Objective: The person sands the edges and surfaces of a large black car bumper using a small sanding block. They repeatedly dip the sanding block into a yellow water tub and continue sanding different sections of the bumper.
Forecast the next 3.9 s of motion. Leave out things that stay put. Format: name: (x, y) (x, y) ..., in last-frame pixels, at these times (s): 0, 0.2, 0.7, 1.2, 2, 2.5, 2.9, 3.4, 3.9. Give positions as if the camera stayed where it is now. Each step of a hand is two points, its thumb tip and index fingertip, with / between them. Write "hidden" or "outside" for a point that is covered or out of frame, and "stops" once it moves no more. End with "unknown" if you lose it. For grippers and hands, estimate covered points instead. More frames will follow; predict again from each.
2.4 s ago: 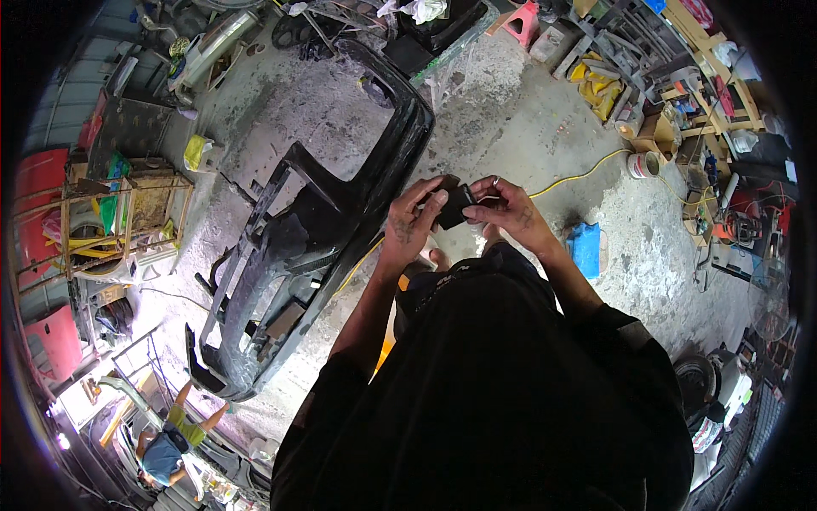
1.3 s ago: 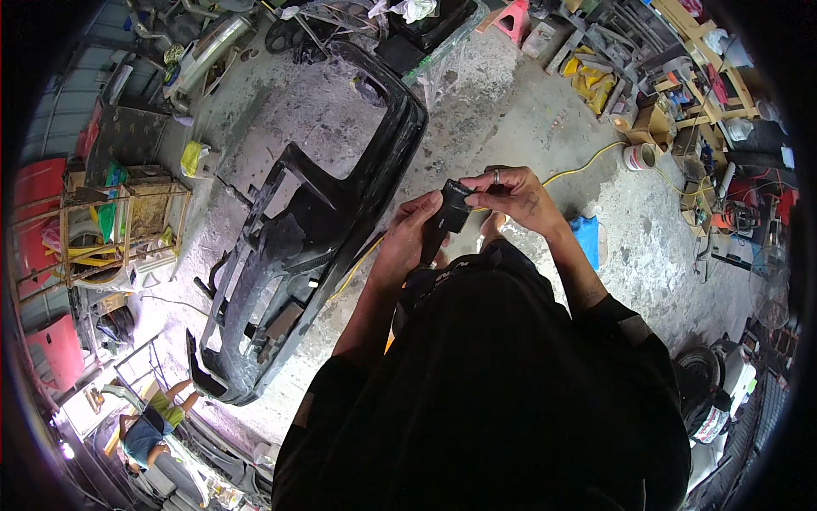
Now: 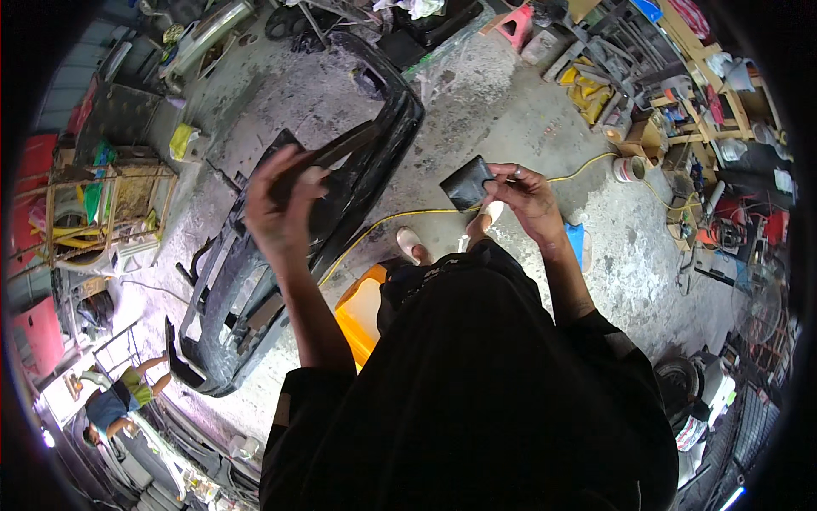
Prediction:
black sanding block: (329, 153) (299, 176) (435, 191) (446, 187) (426, 191) (439, 204) (431, 246) stops
dark sandpaper sheet: (467, 183) (465, 178) (455, 194) (458, 207) (443, 206) (448, 212) stops
left hand: (319, 170)/(307, 154) (265, 149)/(298, 137) (442, 187)/(447, 181) (447, 190)/(451, 189) (430, 190)/(431, 188) (439, 198)/(444, 191) (429, 197)/(449, 214) stops
right hand: (492, 189)/(486, 169) (492, 184)/(487, 165) (470, 191)/(469, 175) (464, 196)/(464, 194) (456, 210)/(459, 202) (467, 213)/(472, 207) (467, 207)/(465, 186) (470, 207)/(459, 185) (464, 205)/(454, 188)

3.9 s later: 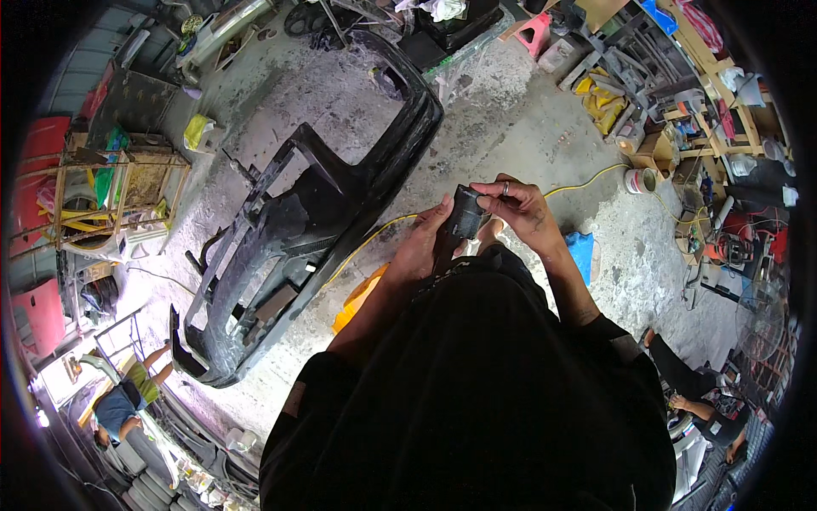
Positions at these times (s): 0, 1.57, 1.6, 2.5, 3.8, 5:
black sanding block: (449, 238) (358, 195) (356, 193) (354, 179) hidden hidden
dark sandpaper sheet: (466, 213) (358, 193) (355, 191) (354, 178) hidden hidden
left hand: (447, 198)/(465, 211) (375, 193)/(369, 182) (364, 190)/(359, 178) (372, 183)/(364, 168) (371, 173)/(368, 167) (402, 134)/(402, 125)
right hand: (482, 205)/(472, 188) (467, 200)/(463, 191) (471, 196)/(466, 190) (441, 111)/(420, 110) (440, 118)/(431, 129) (439, 119)/(429, 128)

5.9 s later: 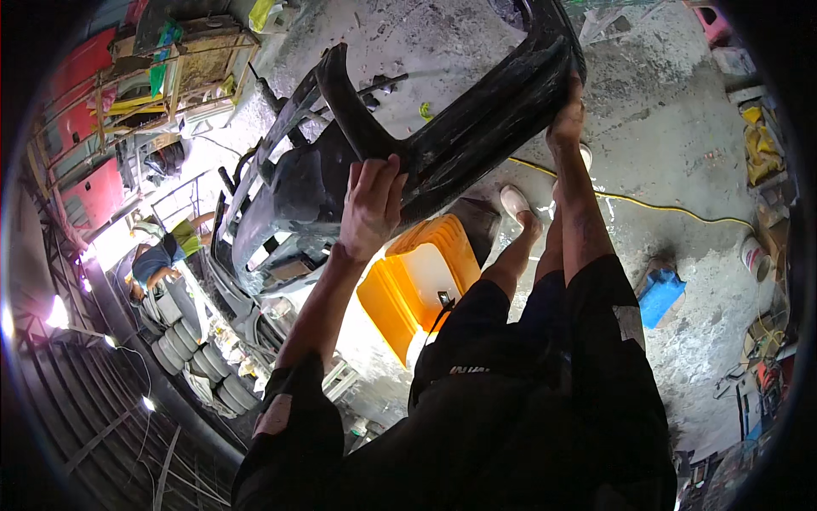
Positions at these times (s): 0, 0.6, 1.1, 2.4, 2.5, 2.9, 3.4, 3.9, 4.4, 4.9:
left hand: (408, 172)/(407, 152) (433, 153)/(436, 134) (425, 162)/(427, 147) (418, 165)/(421, 149) (409, 175)/(411, 158) (427, 158)/(433, 140) (426, 159)/(429, 143) (421, 165)/(423, 147) (486, 110)/(486, 90) (434, 285)/(434, 278)
right hand: (578, 74)/(556, 70) (577, 74)/(559, 67) (579, 74)/(563, 61) (580, 75)/(564, 61) (580, 75)/(565, 61) (576, 80)/(562, 71) (577, 72)/(559, 63) (573, 71)/(563, 65) (573, 69)/(554, 57) (600, 70)/(585, 57)

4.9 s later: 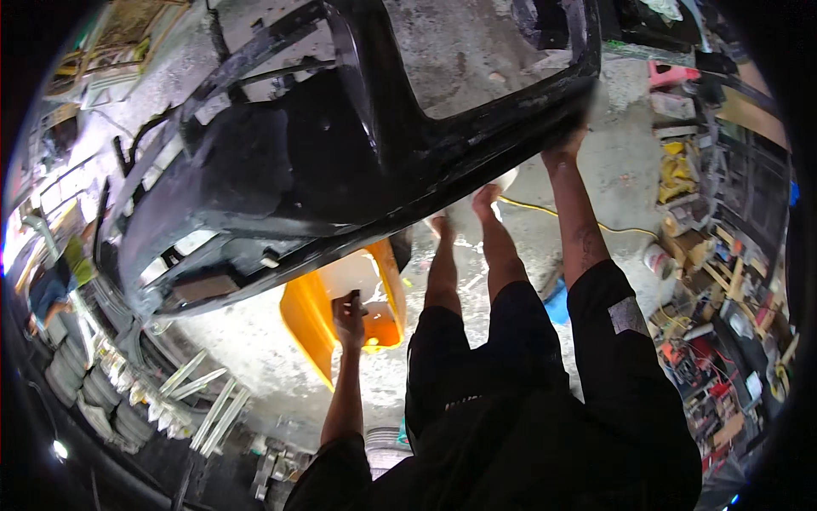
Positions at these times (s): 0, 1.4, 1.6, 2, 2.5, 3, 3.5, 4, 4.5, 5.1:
black sanding block: (354, 303) hidden hidden hidden (308, 282) (403, 232) (482, 170) (465, 190) (449, 210) (507, 264)
dark sandpaper sheet: (354, 303) hidden hidden hidden (308, 278) (400, 226) (476, 167) (460, 187) (443, 209) (504, 261)
small white soap piece: (269, 262) (269, 262) (269, 262) (269, 262) (269, 262) (269, 262) (269, 262) (269, 262) (269, 262) (248, 254)
left hand: (358, 301)/(356, 294) (488, 123)/(500, 105) (488, 119)/(500, 100) (473, 132)/(485, 111) (320, 265)/(299, 258) (413, 219)/(384, 223) (477, 148)/(459, 173) (452, 123)/(435, 137) (435, 196)/(427, 215) (505, 259)/(499, 265)
right hand: (586, 100)/(567, 83) (555, 95)/(527, 86) (549, 95)/(519, 87) (556, 98)/(534, 79) (575, 109)/(555, 117) (334, 46)/(288, 21) (381, 77)/(310, 127) (373, 66)/(313, 124) (382, 61)/(307, 117) (254, 263)/(245, 265)

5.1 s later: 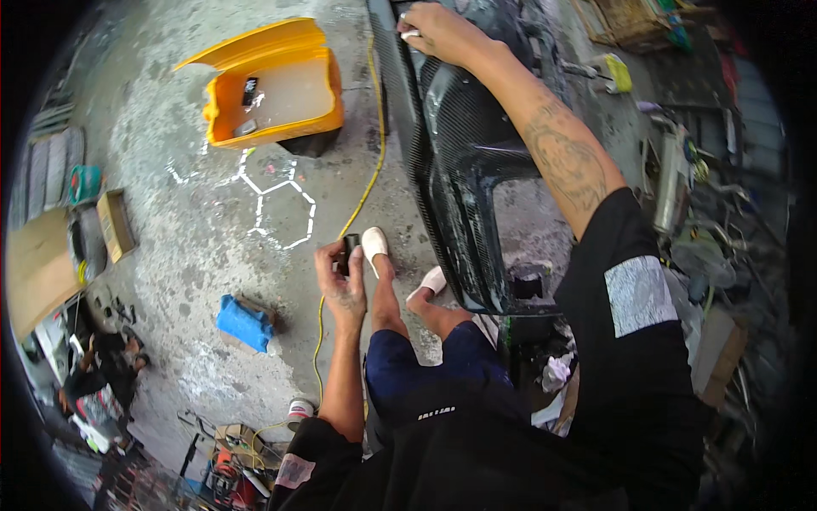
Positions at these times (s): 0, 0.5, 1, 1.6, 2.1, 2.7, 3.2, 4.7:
black sanding block: (349, 253) (360, 259) (397, 290) (388, 295) (387, 299) (417, 229) hidden hidden
dark sandpaper sheet: (351, 250) (362, 256) (399, 287) (390, 293) (389, 297) (420, 225) hidden hidden
small white soap piece: (408, 33) (502, 159) (476, 185) (476, 217) (493, 182) (411, 56) hidden hidden
left hand: (354, 250)/(346, 246) (369, 255)/(357, 249) (408, 287)/(394, 281) (399, 292)/(385, 287) (398, 296)/(383, 292) (430, 229)/(413, 210) (474, 188)/(477, 173) (478, 222)/(483, 211)
right hand: (402, 36)/(401, 27) (503, 165)/(502, 153) (481, 187)/(479, 180) (478, 224)/(482, 218) (499, 185)/(501, 179) (499, 125)/(504, 83) (518, 163)/(500, 122) (515, 177)/(504, 126)

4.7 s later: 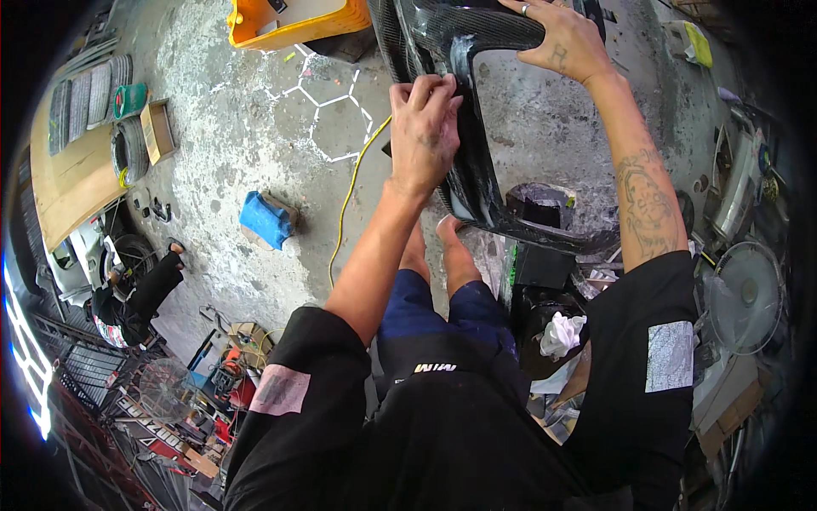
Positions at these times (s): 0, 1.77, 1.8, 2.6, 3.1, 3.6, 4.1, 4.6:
left hand: (458, 91)/(462, 74) (471, 85)/(456, 86) (478, 105)/(463, 106) (456, 59)/(447, 55) (450, 81)/(442, 66) (456, 87)/(445, 74) (443, 49)/(432, 42) (444, 59)/(436, 53)
right hand: (524, 55)/outside (522, 50)/outside (525, 51)/outside (514, 50)/outside (515, 39)/outside (522, 38)/outside (492, 44)/outside (504, 43)/outside

